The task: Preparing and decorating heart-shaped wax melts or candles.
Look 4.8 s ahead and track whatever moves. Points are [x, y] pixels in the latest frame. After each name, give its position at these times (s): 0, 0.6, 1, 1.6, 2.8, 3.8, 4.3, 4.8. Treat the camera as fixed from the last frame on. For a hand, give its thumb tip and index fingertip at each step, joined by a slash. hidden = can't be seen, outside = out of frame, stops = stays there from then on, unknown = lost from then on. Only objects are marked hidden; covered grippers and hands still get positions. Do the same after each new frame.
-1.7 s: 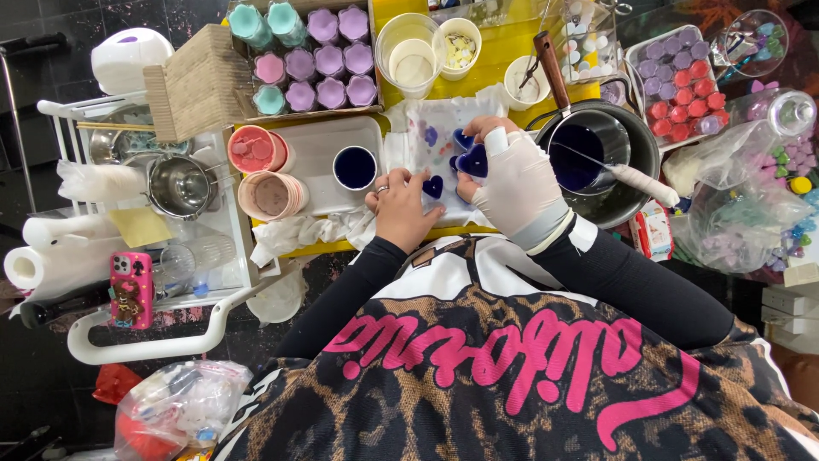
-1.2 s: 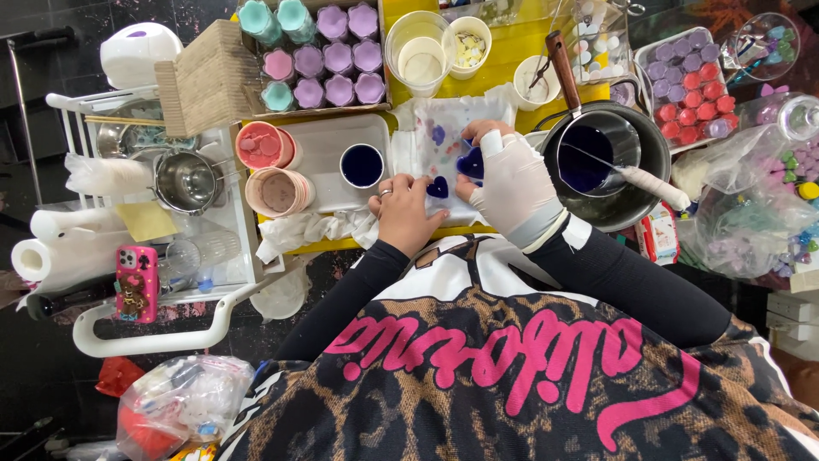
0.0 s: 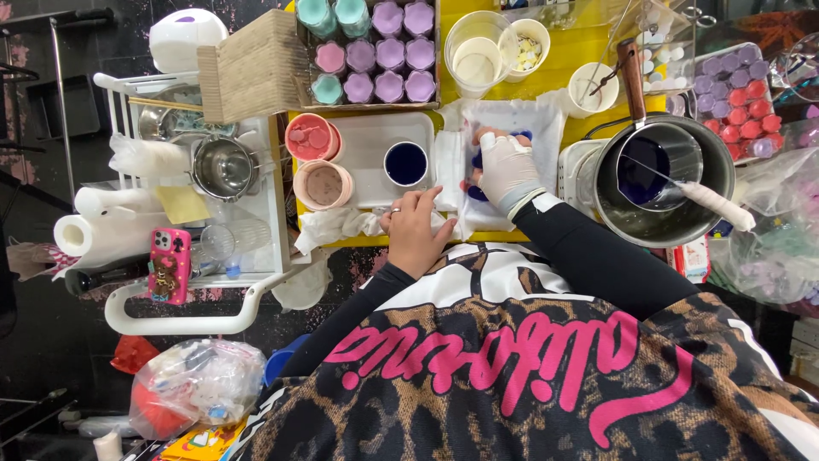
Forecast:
heart-shaped mold of dark blue wax: [481, 160] [482, 163] [484, 163] [495, 173] stops
left hand: [453, 225]/[438, 189] [454, 223]/[439, 187] [454, 224]/[439, 189] [464, 216]/[456, 183] [467, 178]/[477, 153] [468, 135]/[491, 115] [484, 132]/[498, 137] [487, 128]/[498, 130]
right hand: [477, 171]/[477, 140] [477, 175]/[479, 143] [475, 176]/[480, 143] [503, 171]/[512, 144] [710, 212]/[707, 212] [697, 212]/[699, 203] [702, 218]/[702, 211] [684, 214]/[687, 203]

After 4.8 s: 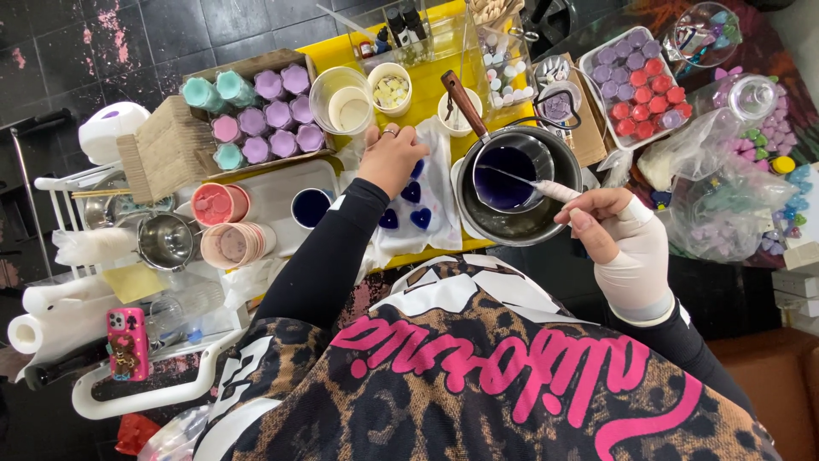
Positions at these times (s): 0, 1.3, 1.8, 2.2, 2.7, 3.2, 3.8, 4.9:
paper cup of small yellow and white squares: [389, 88] [379, 131] [416, 257] [403, 273] [406, 251] [424, 265] stops
left hand: [409, 161]/[420, 161] [391, 165]/[389, 158] [404, 269]/[410, 261] [357, 244]/[392, 196] [361, 219]/[431, 201] [385, 228]/[445, 202] [384, 233]/[445, 203] [378, 230]/[439, 206]
right hand: [578, 218]/[579, 207] [566, 219]/[564, 213] [443, 279]/[412, 228] [436, 285]/[407, 244] [432, 298]/[419, 260] [429, 264]/[421, 246] [425, 265]/[425, 242] [434, 246]/[440, 238]

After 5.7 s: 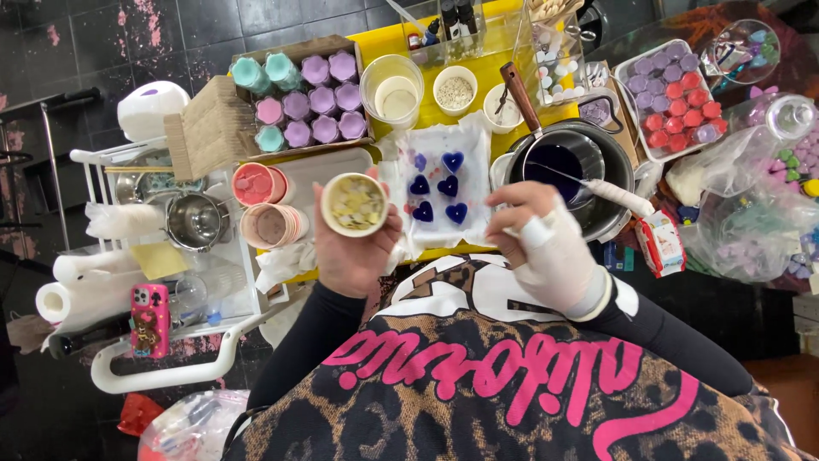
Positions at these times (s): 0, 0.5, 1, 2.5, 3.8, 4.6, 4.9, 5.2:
paper cup of small yellow and white squares: [354, 205] [342, 190] [454, 191] [489, 244] [486, 243] [476, 228] stops
left hand: [316, 185]/[375, 170] [302, 173]/[363, 153] [391, 172]/[464, 168] [444, 203]/[516, 217] [440, 202]/[515, 215] [429, 195]/[498, 200] [434, 199]/[491, 185] [435, 199]/[489, 184]
right hand: [493, 236]/[496, 228] [558, 203]/[566, 202] [470, 253]/[478, 240] [494, 262]/[494, 263] [486, 226]/[500, 229] [484, 249]/[488, 216] [478, 248]/[478, 221] [473, 249]/[473, 227]

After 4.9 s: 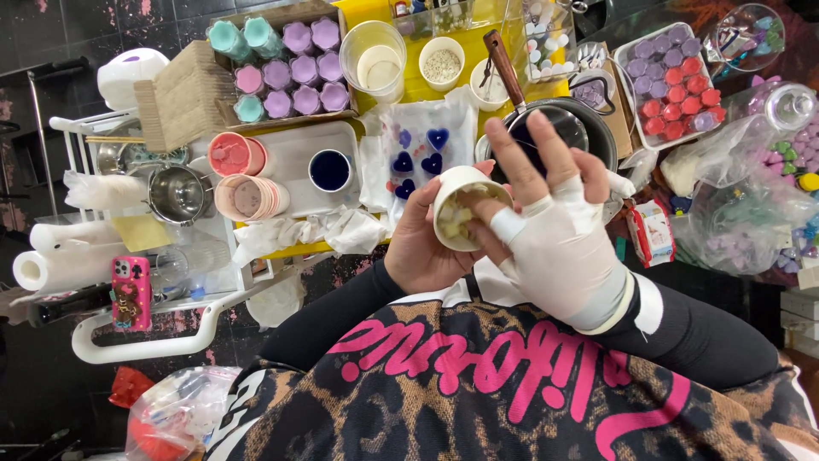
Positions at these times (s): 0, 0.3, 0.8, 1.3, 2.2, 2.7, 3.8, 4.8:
paper cup of small yellow and white squares: [470, 210] [471, 208] [472, 210] [477, 210] [480, 215] [478, 213] [482, 217] [483, 190]
right hand: [479, 230]/[479, 202] [473, 231]/[473, 208] [480, 215]/[481, 191] [494, 208]/[489, 186] [494, 212]/[493, 187] [502, 210]/[504, 193] [505, 208]/[500, 187] [483, 239]/[470, 232]

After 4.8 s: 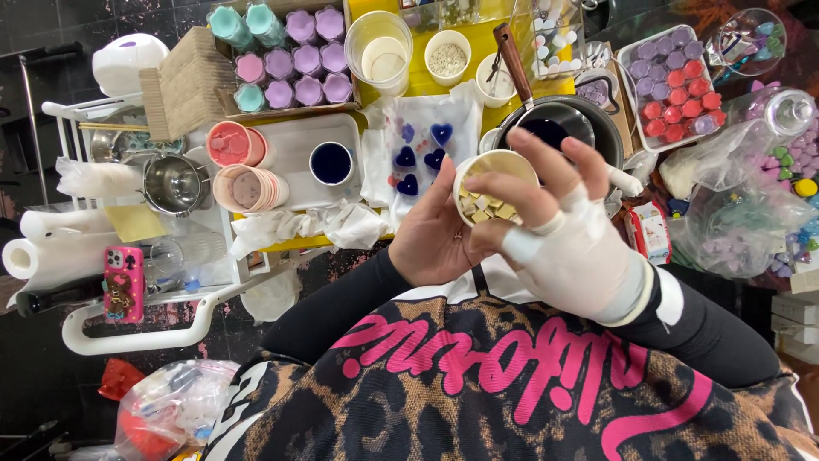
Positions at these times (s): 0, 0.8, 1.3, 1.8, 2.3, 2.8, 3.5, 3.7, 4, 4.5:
paper cup of small yellow and white squares: [495, 190] [498, 179] [503, 181] [498, 212] [493, 223] [497, 230] [497, 232] [498, 235] [500, 238] [494, 231]
left hand: [441, 161]/[509, 169] [440, 156]/[511, 161] [446, 160]/[515, 164] [448, 173]/[521, 184] [443, 179]/[517, 193] [453, 180]/[531, 201] [455, 186]/[524, 204] [456, 187]/[527, 206] [458, 187]/[533, 210] [449, 185]/[519, 204]
right hand: [495, 239]/[484, 232] [480, 234]/[471, 224] [484, 238]/[487, 240] [513, 207]/[523, 201] [499, 299]/[506, 229] [515, 254]/[520, 224] [515, 230]/[527, 217] [515, 231]/[529, 219] [516, 237]/[524, 220] [521, 222]/[523, 208]

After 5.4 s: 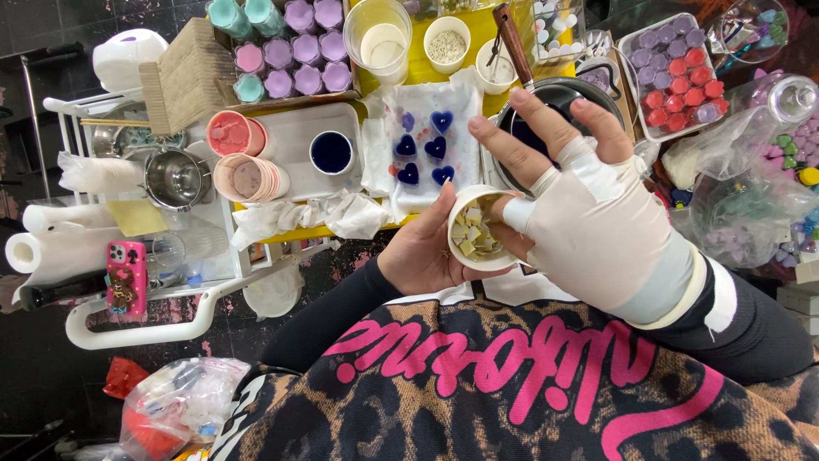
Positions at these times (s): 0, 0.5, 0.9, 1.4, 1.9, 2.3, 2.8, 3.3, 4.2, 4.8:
right hand: [502, 219]/[516, 207] [513, 229]/[520, 216] [512, 216]/[525, 202] [507, 216]/[519, 203] [507, 215]/[513, 197] [515, 222]/[516, 201] [503, 214]/[510, 204] [497, 217]/[500, 197] [503, 197]/[511, 192] [501, 233]/[505, 206]

